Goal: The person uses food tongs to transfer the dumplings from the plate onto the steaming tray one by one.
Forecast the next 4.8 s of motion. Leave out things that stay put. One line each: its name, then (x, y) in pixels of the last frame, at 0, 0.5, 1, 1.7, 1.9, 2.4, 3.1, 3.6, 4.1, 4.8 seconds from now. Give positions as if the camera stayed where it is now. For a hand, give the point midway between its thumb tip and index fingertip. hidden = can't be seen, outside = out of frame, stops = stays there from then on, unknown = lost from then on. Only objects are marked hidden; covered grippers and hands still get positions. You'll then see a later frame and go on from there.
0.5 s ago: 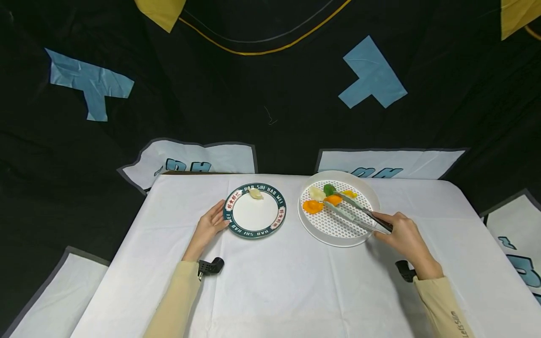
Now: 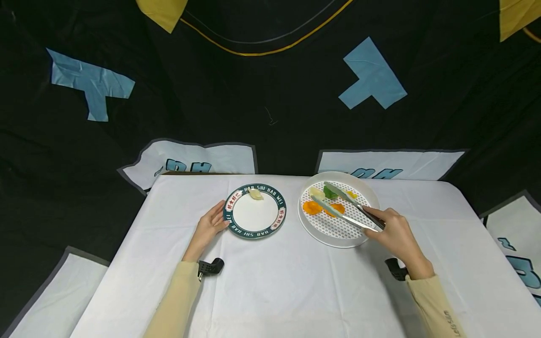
metal food tongs with green tips: (351, 207) (299, 203) (276, 200) (271, 202) (272, 202) (283, 202) (361, 205) (377, 218) (377, 220) (333, 218)
pale cream dumpling: (256, 194) (256, 194) (256, 194) (255, 194) (255, 195) (259, 192) (334, 189) (352, 202) (350, 213) (350, 213)
right hand: (356, 218) (307, 212) (285, 205) (281, 205) (280, 206) (294, 208) (368, 215) (385, 228) (383, 230) (338, 231)

